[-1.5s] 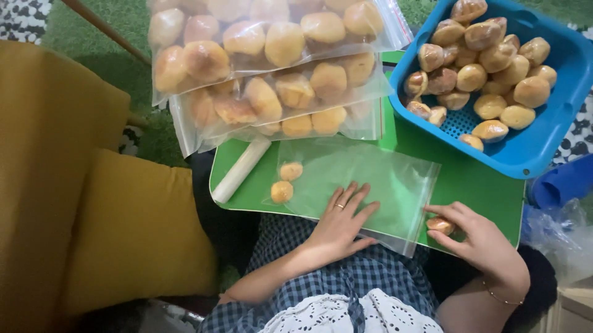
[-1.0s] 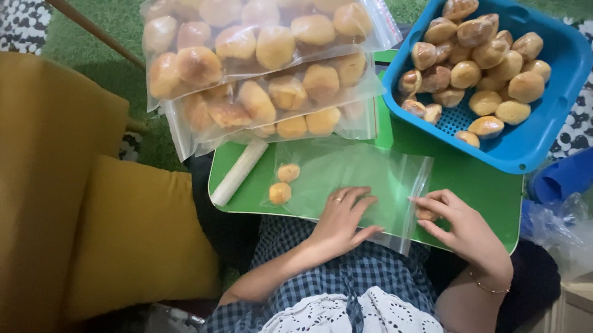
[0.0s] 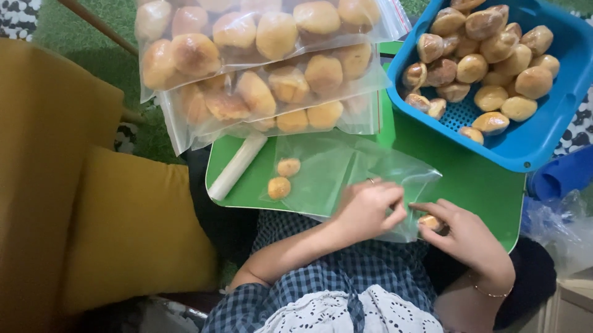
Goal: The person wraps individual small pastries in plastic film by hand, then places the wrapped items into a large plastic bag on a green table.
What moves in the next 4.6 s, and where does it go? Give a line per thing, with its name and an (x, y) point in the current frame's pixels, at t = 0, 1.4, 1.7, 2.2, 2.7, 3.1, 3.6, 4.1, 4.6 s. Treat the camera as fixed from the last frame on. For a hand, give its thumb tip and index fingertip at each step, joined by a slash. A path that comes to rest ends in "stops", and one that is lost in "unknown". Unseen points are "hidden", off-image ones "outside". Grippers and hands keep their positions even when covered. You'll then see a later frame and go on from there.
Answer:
small browned pastry: (430, 223) (353, 175) (321, 178) (325, 174) (308, 158) (311, 153) stops
left hand: (400, 201)/(394, 209) (424, 232)/(414, 234) (429, 229)/(421, 230) (426, 228)/(419, 227) (433, 237)/(427, 234) (432, 237)/(426, 237) (436, 237)/(434, 233) (435, 243)/(433, 234) (431, 239)/(422, 243)
right hand: (419, 227)/(410, 210) (355, 200)/(353, 172) (325, 190)/(327, 165) (326, 190)/(325, 157) (313, 166)/(310, 149) (316, 156)/(323, 151) (333, 187)/(316, 162) (330, 186)/(313, 164) (339, 182)/(309, 168)

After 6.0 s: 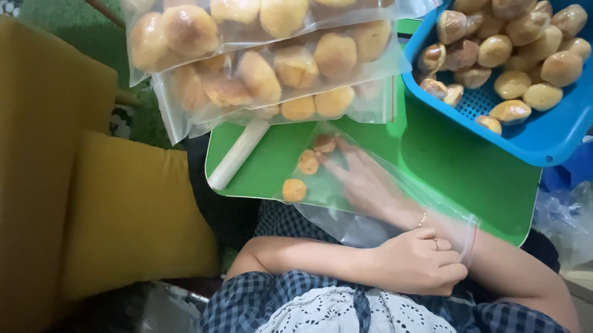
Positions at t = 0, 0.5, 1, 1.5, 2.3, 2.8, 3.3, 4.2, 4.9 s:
clear zip bag: (382, 196) (393, 204) (391, 204) (391, 200) stops
small golden pastry: (294, 191) (294, 191) (305, 191) stops
small pale golden pastry: (309, 162) (314, 166) (318, 165) (317, 161) (319, 162) stops
left hand: (457, 271)/(440, 273) (424, 244)/(418, 221) (319, 154)/(316, 133) (330, 162)/(323, 126) (325, 164)/(323, 129) (322, 158)/(329, 133) (321, 157)/(330, 132) (322, 158)/(328, 129) (323, 165)/(337, 140)
right hand: (335, 190)/(316, 154) (348, 191)/(333, 165) (344, 182)/(330, 157) (335, 178)/(331, 148) (345, 189)/(336, 157) (345, 188)/(333, 161) (360, 179)/(337, 164) (338, 182)/(325, 153) (343, 200)/(329, 177)

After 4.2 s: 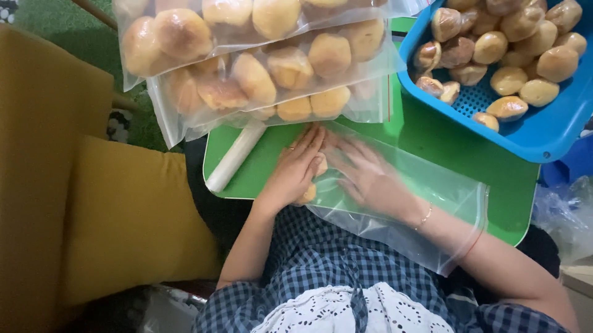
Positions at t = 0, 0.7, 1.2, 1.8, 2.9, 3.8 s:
left hand: (320, 158)/(326, 130) (321, 166)/(334, 140) (303, 197)/(303, 164) (303, 193)/(305, 162) (310, 195)/(316, 167) (305, 193)/(312, 163)
right hand: (337, 182)/(323, 153) (343, 200)/(327, 178) (342, 206)/(326, 179) (341, 200)/(324, 189) (332, 204)/(319, 173) (331, 203)/(313, 183)

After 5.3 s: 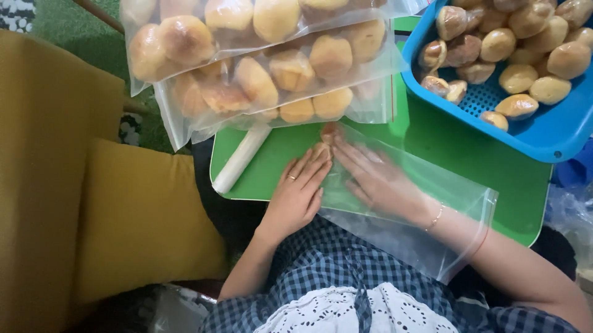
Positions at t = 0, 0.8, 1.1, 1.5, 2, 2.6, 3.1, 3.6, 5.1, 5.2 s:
left hand: (322, 191)/(333, 162) (321, 191)/(334, 164) (320, 191)/(334, 165) (319, 193)/(334, 165) (321, 187)/(310, 152) (322, 189)/(310, 151) (301, 204)/(290, 194) (300, 201)/(297, 202) (284, 198)/(280, 200) (284, 199)/(279, 201)
right hand: (347, 187)/(332, 148) (352, 179)/(342, 157) (350, 179)/(334, 154) (356, 182)/(337, 149) (355, 190)/(339, 166) (351, 195)/(329, 174) (351, 212)/(323, 203) (345, 211)/(309, 202) (341, 208)/(318, 192) (342, 207)/(322, 188)

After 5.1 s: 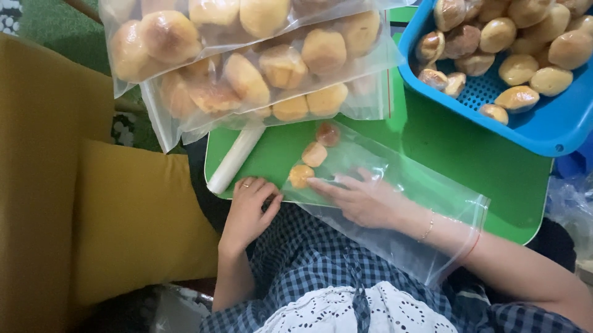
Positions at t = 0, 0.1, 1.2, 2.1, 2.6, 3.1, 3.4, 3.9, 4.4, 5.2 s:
right hand: (340, 206)/(316, 191) (341, 205)/(320, 186) (346, 186)/(326, 153) (343, 187)/(314, 174) (349, 192)/(320, 165) (353, 184)/(320, 160) (352, 189)/(320, 167) (334, 207)/(307, 197) (328, 204)/(301, 189) (421, 216)/(408, 191)

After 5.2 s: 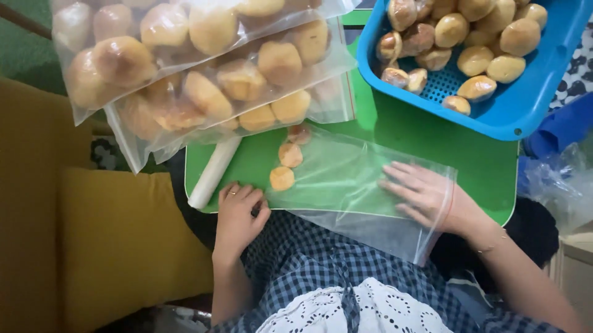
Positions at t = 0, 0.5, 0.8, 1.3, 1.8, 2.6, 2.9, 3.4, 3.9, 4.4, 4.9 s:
clear zip bag: (363, 190) (367, 178) (370, 179) (367, 178) (370, 178) (363, 181) (365, 183) (366, 184) (366, 186) (364, 189) (365, 192)
round wrapped golden pastry: (520, 37) (520, 37) (517, 39) (530, 110) (489, 207) (417, 194) (387, 191) (331, 189) (308, 196) (299, 201) (295, 203)
left hand: (266, 203)/(261, 209) (280, 208)/(267, 217) (285, 209)/(269, 215) (281, 207)/(270, 212) (279, 206)/(273, 206) (274, 200)/(265, 197) (272, 195)/(266, 194) (274, 194)/(266, 194) (275, 197)/(265, 196) (271, 196)/(264, 197) (270, 194)/(265, 196)
right hand: (396, 209)/(381, 186) (531, 116)/(512, 114) (516, 51)/(536, 26) (546, 122)/(544, 73) (499, 216)/(482, 190) (423, 210)/(407, 181) (390, 207)/(376, 179) (334, 207)/(321, 181) (310, 208)/(295, 183) (303, 212)/(291, 191) (301, 217)/(291, 183)

